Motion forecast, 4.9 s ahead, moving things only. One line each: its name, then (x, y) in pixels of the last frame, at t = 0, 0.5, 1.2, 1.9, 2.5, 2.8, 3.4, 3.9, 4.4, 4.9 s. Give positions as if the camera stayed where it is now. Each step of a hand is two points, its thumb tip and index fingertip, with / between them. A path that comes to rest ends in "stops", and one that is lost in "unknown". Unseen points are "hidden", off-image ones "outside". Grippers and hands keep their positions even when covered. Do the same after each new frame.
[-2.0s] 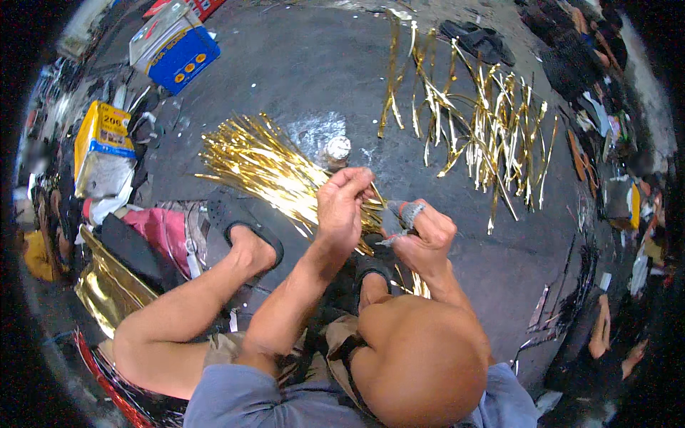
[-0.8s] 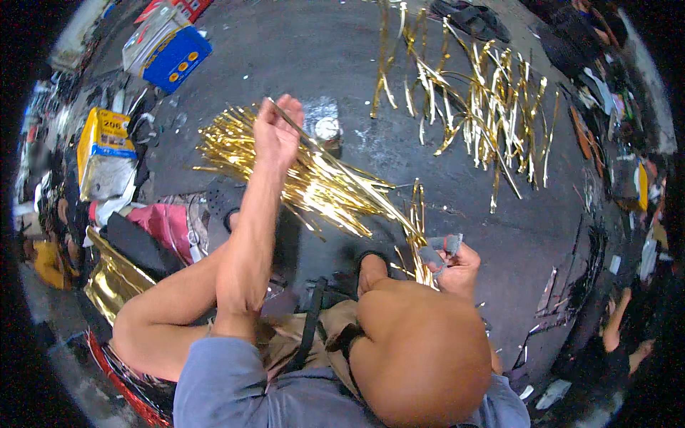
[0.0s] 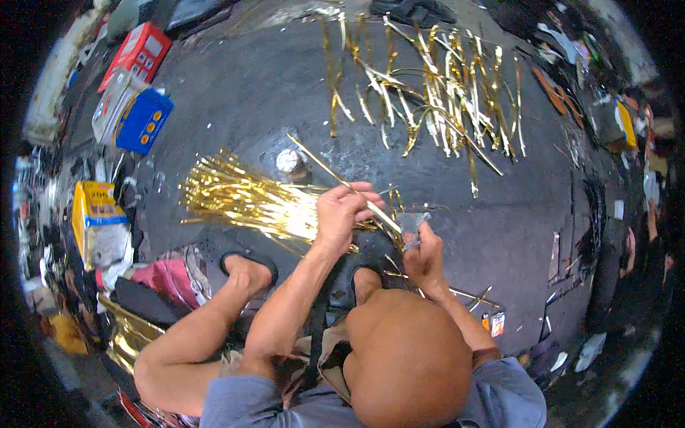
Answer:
gold foil strip: (345, 184) (409, 261) hidden hidden hidden hidden hidden hidden hidden hidden
gold foil strip: hidden hidden (452, 93) (437, 201) (480, 247) (452, 238) (381, 206) (371, 202) (348, 201) (284, 194)
left hand: (362, 196)/(365, 183) (356, 170)/(355, 165) (388, 233)/(390, 230) (429, 182)/(432, 175) (469, 245)/(471, 239) (396, 241)/(395, 243) (380, 199)/(378, 198) (354, 195)/(354, 190) (338, 186)/(335, 188) (231, 153)/(230, 157)
right hand: (408, 231)/(408, 222) (450, 313)/(460, 300) (447, 127)/(456, 116) (452, 245)/(471, 226) (496, 244)/(513, 218) (511, 232)/(527, 212) (382, 226)/(384, 197) (371, 216)/(369, 197) (356, 216)/(361, 201) (358, 243)/(358, 234)

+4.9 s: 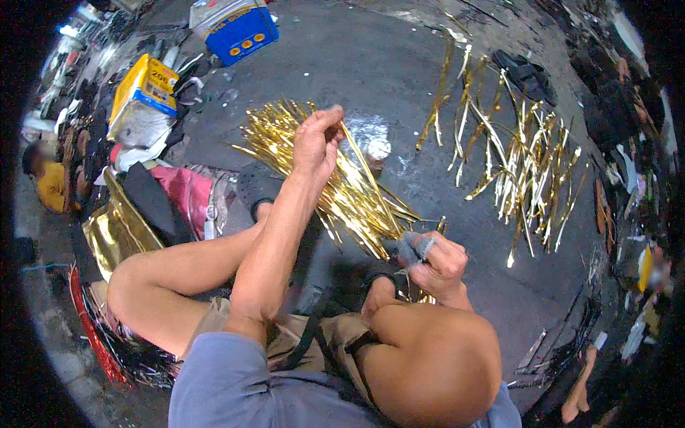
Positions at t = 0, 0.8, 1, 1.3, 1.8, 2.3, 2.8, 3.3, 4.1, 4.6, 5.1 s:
gold foil strip: (370, 177) (430, 186) (430, 207) (441, 282) hidden hidden hidden hidden hidden hidden hidden
gold foil strip: hidden hidden hidden hidden hidden (556, 207) (520, 199) (490, 201) (392, 189) (344, 177) (335, 205)
left hand: (337, 111)/(334, 114) (437, 216)/(439, 209) (434, 224)/(436, 218) (443, 234)/(444, 231) (435, 234)/(436, 232) (423, 237)/(425, 233) (486, 238)/(498, 220) (414, 201)/(412, 193) (376, 159)/(378, 158) (285, 91)/(285, 95) (263, 108)/(267, 110)
right hand: (409, 254)/(416, 247) (447, 237)/(459, 222) (448, 261)/(471, 243) (439, 327)/(459, 317) (540, 277)/(540, 280) (561, 239)/(562, 251) (475, 246)/(502, 224) (424, 235)/(439, 199) (404, 232)/(411, 217) (407, 265)/(413, 252) (426, 292)/(431, 281)

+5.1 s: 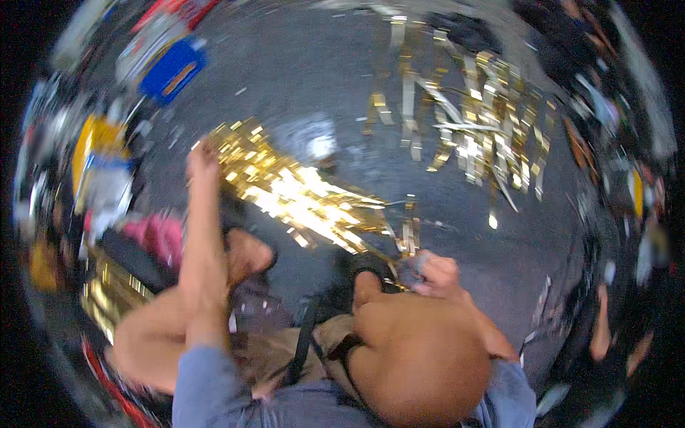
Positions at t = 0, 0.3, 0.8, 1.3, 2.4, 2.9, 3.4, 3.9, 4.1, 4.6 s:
gold foil strip: hidden hidden (527, 116) (450, 268) (372, 199) (315, 178) (305, 197) (345, 200) (338, 194) (369, 233)
left hand: (220, 132)/(224, 133) (222, 145)/(201, 154) (377, 180)/(384, 167) (430, 244)/(433, 234) (357, 181)/(358, 178) (260, 121)/(263, 121) (207, 114)/(211, 118) (313, 172)/(318, 166) (344, 202)/(343, 196) (345, 193)/(341, 186)
right hand: (413, 280)/(415, 267) (486, 155)/(484, 153) (511, 142)/(522, 134) (468, 272)/(490, 262) (378, 225)/(390, 210) (380, 241)/(386, 231) (403, 269)/(408, 257) (395, 256)/(396, 247) (395, 239)/(394, 225) (406, 254)/(411, 243)

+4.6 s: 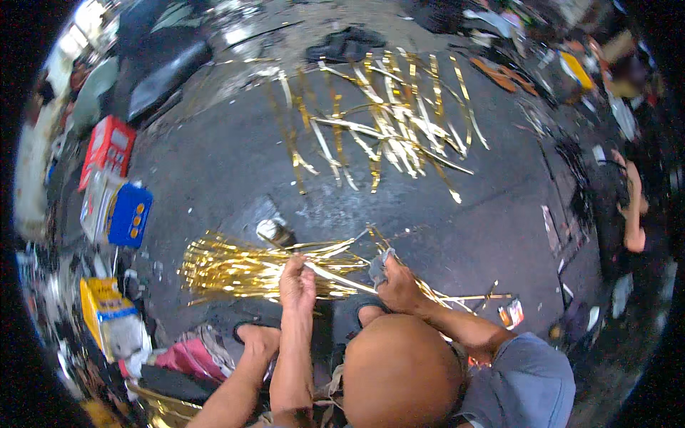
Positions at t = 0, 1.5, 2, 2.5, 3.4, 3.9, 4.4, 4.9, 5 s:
gold foil strip: hidden (465, 160) (378, 238) (426, 234) (321, 251) (254, 262) (263, 285) hidden hidden
gold foil strip: hidden hidden hidden (432, 172) (432, 172) (432, 172) (432, 172) (432, 172) (425, 207)
left hand: (301, 258)/(296, 254) (406, 257)/(402, 237) (367, 259)/(366, 248) (340, 255)/(336, 245) (310, 242)/(306, 240) (186, 228)/(188, 231) (153, 249)/(157, 254) (167, 268)/(172, 275) (175, 258)/(170, 269)
right hand: (382, 276)/(381, 264) (503, 173)/(476, 175) (395, 260)/(404, 227) (365, 273)/(358, 240) (340, 270)/(338, 254) (340, 294)/(336, 285) (377, 305)/(371, 286) (402, 224)/(415, 211) (433, 180)/(445, 180)

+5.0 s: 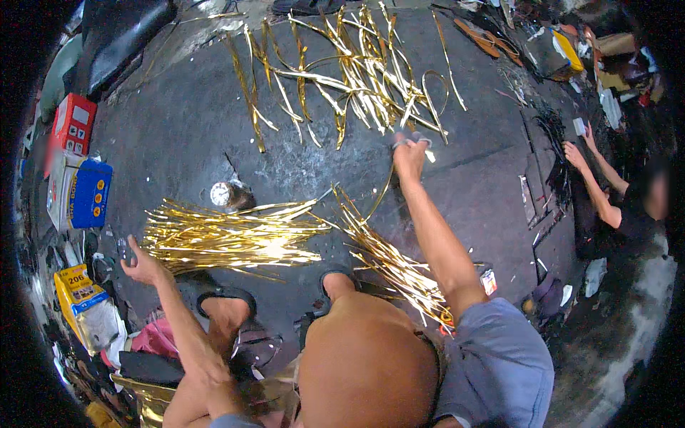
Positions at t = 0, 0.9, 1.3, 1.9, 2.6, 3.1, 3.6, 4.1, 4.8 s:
gold foil strip: (394, 166) (368, 212) (307, 204) (304, 204) (238, 229) (280, 225) (394, 262) hidden hidden
gold foil strip: (435, 73) (435, 73) (435, 73) (435, 73) (435, 73) (435, 73) (435, 73) (440, 79) (332, 179)
left hand: (135, 234)/(131, 246) (356, 208)/(351, 204) (286, 202)/(280, 198) (284, 205)/(287, 201) (182, 211)/(184, 211) (206, 204)/(206, 199) (348, 203)/(347, 203) (366, 234)/(365, 222) (343, 226)/(341, 213)
right hand: (403, 137)/(416, 138) (416, 230)/(413, 202) (316, 217)/(309, 200) (298, 217)/(297, 207) (290, 261)/(286, 249) (322, 240)/(317, 222) (441, 279)/(456, 260) (428, 140)/(434, 129) (356, 198)/(352, 176)

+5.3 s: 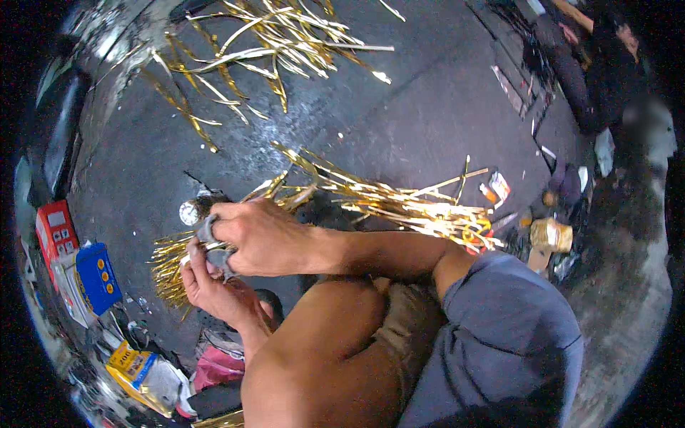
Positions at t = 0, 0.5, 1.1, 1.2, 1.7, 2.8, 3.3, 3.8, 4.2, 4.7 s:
gold foil strip: (201, 244) (226, 208) (226, 202) (217, 213) (216, 251) hidden hidden hidden hidden hidden
gold foil strip: (390, 7) (390, 7) (390, 7) (390, 7) (390, 7) outside outside (344, 47) (316, 103) (257, 192)
left hand: (194, 246)/(190, 238) (211, 225)/(207, 221) (166, 235)/(168, 232) (151, 249)/(152, 245) (134, 284)/(136, 284) (168, 284)/(158, 293) (198, 200)/(182, 187) (335, 164)/(320, 144) (243, 199)/(241, 198) (195, 231)/(196, 227)
right hand: (229, 249)/(220, 237) (251, 234)/(246, 224) (242, 240)/(233, 229) (249, 242)/(241, 233) (318, 244)/(305, 240) (397, 23)/(406, 15) (407, 11)/outside (342, 160)/(325, 117) (279, 205)/(266, 192) (246, 239)/(227, 228)

